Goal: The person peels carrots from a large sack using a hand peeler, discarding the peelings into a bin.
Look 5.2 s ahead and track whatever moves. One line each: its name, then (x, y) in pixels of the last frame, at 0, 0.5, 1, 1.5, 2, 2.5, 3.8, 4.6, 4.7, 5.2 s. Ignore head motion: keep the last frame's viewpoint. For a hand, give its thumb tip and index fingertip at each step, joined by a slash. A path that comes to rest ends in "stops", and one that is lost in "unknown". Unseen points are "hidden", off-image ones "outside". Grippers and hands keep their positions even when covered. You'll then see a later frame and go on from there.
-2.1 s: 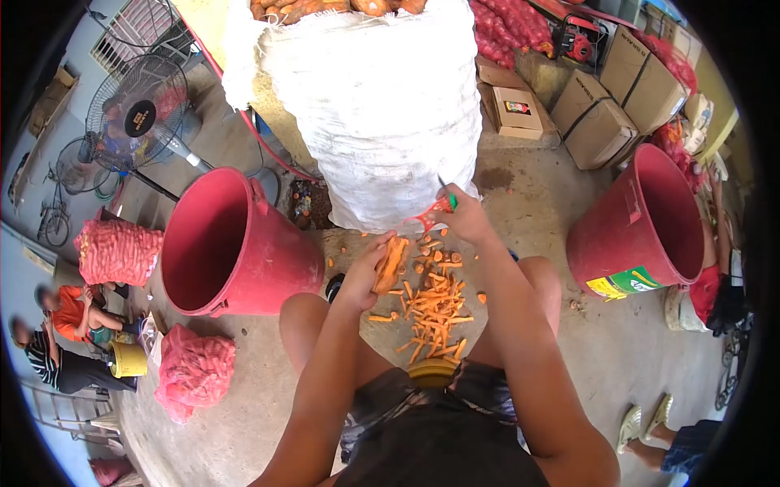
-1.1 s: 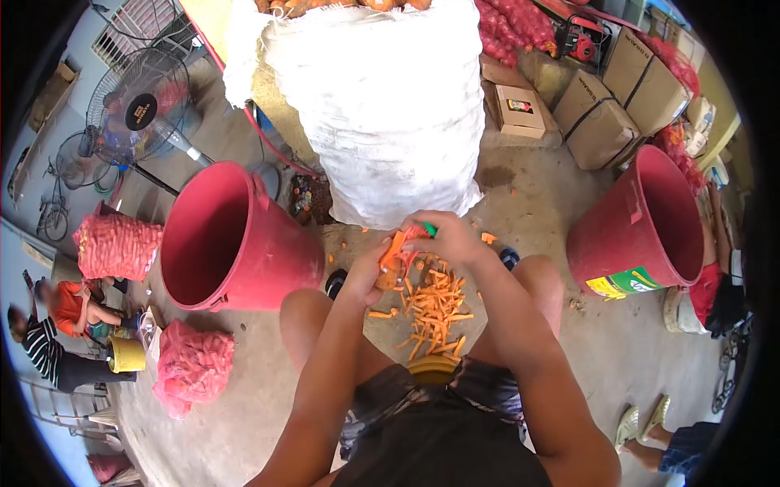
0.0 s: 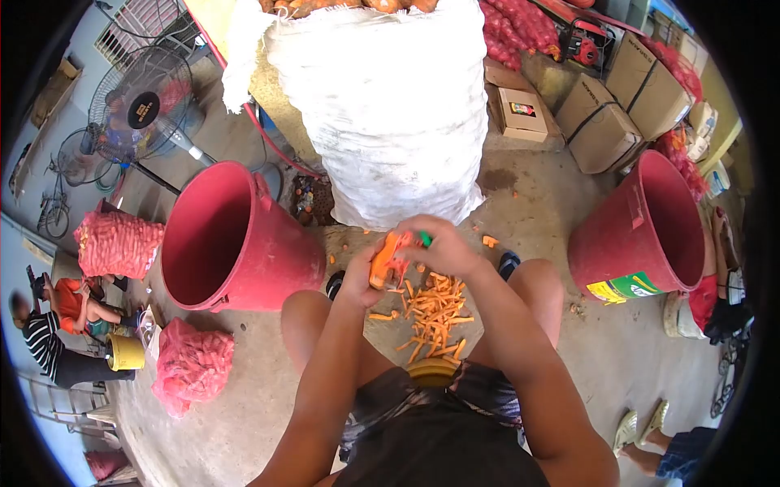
red hand peeler: (402, 252) (416, 230) (432, 213) (416, 231) (404, 257) (426, 220) (401, 263) (393, 283) (396, 304) (411, 276)
green-handled knife: (424, 239) (438, 221) (456, 198) (439, 221) (424, 243) (452, 209) (401, 247) (427, 242) (432, 236) (414, 225)
long tapered carrot: (384, 261) (389, 263) (391, 265) (384, 260) (384, 261) (392, 269) (375, 242) (369, 252) (381, 256) (388, 232)
left hand: (381, 235)/(394, 232) (386, 245)/(402, 244) (387, 244)/(402, 246) (378, 241)/(394, 240) (379, 235)/(398, 235) (389, 246)/(407, 249) (358, 224)/(362, 208) (331, 234)/(365, 221) (360, 251)/(394, 233) (382, 233)/(379, 206)
right hand: (400, 252)/(400, 229) (414, 236)/(416, 214) (431, 217)/(434, 201) (419, 233)/(422, 214) (405, 263)/(404, 237) (426, 226)/(432, 205) (382, 281)/(411, 255) (405, 258)/(431, 244) (413, 248)/(440, 242) (392, 264)/(423, 238)

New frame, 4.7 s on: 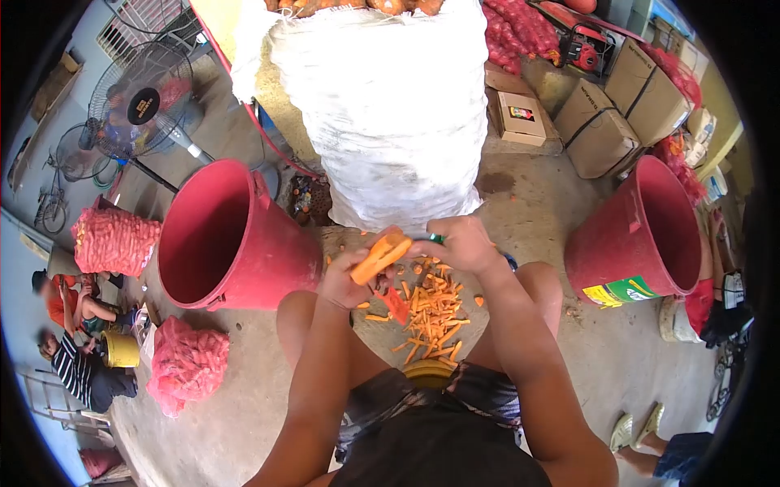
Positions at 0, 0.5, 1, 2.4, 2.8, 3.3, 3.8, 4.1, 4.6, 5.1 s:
red hand peeler: (395, 304) (410, 277) (406, 279) (401, 278) (407, 283) (397, 277) (398, 280) (399, 282) (400, 285) (390, 208)
green-handled knife: (431, 237) (414, 226) (407, 242) (415, 240) (414, 244) (418, 234) (416, 247) (419, 241) (415, 238) (441, 204)
long tapered carrot: (380, 257) (389, 232) (386, 234) (391, 245) (392, 245) (386, 243) (388, 244) (380, 243) (375, 248) (216, 257)
left hand: (359, 251)/(393, 233) (382, 233)/(379, 207) (379, 232)/(377, 208) (377, 233)/(391, 216) (376, 232)/(387, 214) (385, 240)/(380, 215) (399, 261)/(387, 225) (374, 241)/(380, 223) (357, 227)/(386, 230) (296, 181)/(320, 163)
right hand: (413, 249)/(439, 243) (391, 265)/(422, 239) (384, 254)/(414, 250) (389, 255)/(419, 249) (389, 248)/(416, 256) (394, 250)/(411, 250) (392, 252)/(410, 261) (393, 255)/(423, 259) (394, 257)/(416, 251) (432, 201)/(427, 183)

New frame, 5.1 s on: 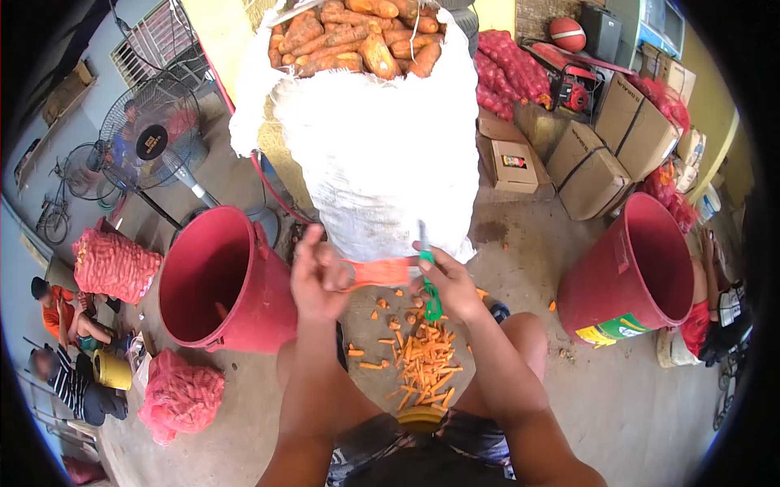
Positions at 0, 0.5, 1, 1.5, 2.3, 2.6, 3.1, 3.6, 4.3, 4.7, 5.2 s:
red hand peeler: (380, 273) (446, 242) (452, 250) (404, 288) (403, 349) (414, 304) (403, 299) (412, 282) (412, 275) (419, 276) (407, 290)
green-handled knife: (428, 268) (482, 244) (482, 242) (431, 270) (429, 282) (429, 286) (425, 281) (437, 266) (440, 262) (445, 263) (428, 277)
short stubby carrot: (423, 61) (426, 54) (430, 57) (373, 222) (370, 294) (360, 289) (379, 302) (379, 314) (376, 301) stops
left hand: (295, 247)/(317, 231) (432, 61)/(423, 56) (442, 70)/(428, 45) (383, 233)/(372, 213) (354, 302)/(362, 287) (364, 299)/(356, 273) (385, 332)/(378, 290) (376, 339)/(379, 296) (370, 321)/(374, 283) (373, 330)/(377, 289) (379, 321)/(375, 284)
right hand: (419, 265)/(416, 248) (462, 245)/(467, 234) (472, 246)/(474, 233) (423, 278)/(421, 268) (403, 338)/(406, 336) (417, 314)/(417, 294) (400, 305)/(406, 282) (411, 287)/(420, 272) (412, 280)/(421, 264) (417, 279)/(426, 264) (403, 295)/(410, 276)

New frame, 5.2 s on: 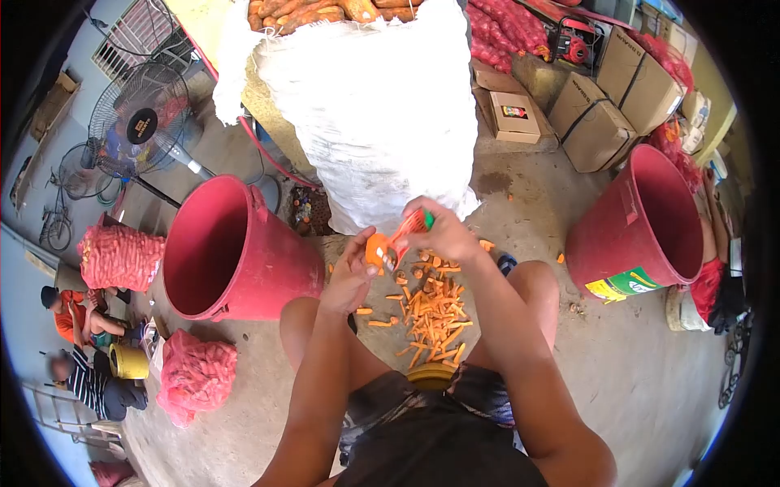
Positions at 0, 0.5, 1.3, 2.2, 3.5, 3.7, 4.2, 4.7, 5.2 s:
red hand peeler: (406, 234) (417, 226) (421, 221) (418, 222) (418, 222) (406, 239) (413, 262) (445, 237) (453, 236)
green-handled knife: (428, 219) (441, 210) (448, 206) (444, 208) (445, 210) (429, 222) (415, 244) (446, 220) (454, 218)
short stubby carrot: (377, 250) (383, 259) (378, 261) (380, 257) (383, 254) (366, 252) (377, 261) (178, 245) hidden
left hand: (378, 267)/(373, 231) (379, 281)/(379, 239) (374, 284)/(376, 235) (376, 279)/(375, 236) (375, 270)/(379, 236) (347, 249)/(372, 239) (389, 264)/(386, 259) (241, 138)/(242, 120) (310, 16)/(290, 13)
right hand: (402, 239)/(409, 219) (413, 235)/(419, 213) (421, 223)/(429, 205) (419, 226)/(428, 209) (418, 227)/(427, 209) (416, 235)/(421, 219) (422, 253)/(421, 241) (465, 233)/(450, 219) (467, 229)/(453, 219)

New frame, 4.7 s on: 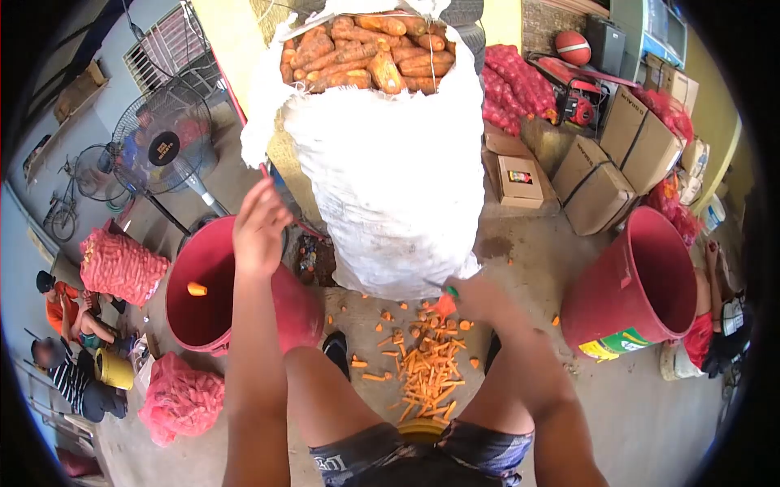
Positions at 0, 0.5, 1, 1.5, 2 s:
red hand peeler: (445, 306) (452, 304) (441, 308) (428, 309) (407, 313)
green-handled knife: (447, 290) (455, 287) (448, 292) (439, 294) (421, 299)
dirt-streaked carrot: hidden hidden (305, 72) (319, 196) (368, 289)
left hand: (267, 198)/(269, 179) (339, 81)/(321, 73) (317, 77)/(304, 77) (301, 183)/(305, 179) (352, 284)/(369, 293)
right hand: (464, 304)/(451, 290) (466, 298)/(454, 288) (458, 301)/(445, 289) (441, 301)/(433, 288) (422, 309)/(419, 296)

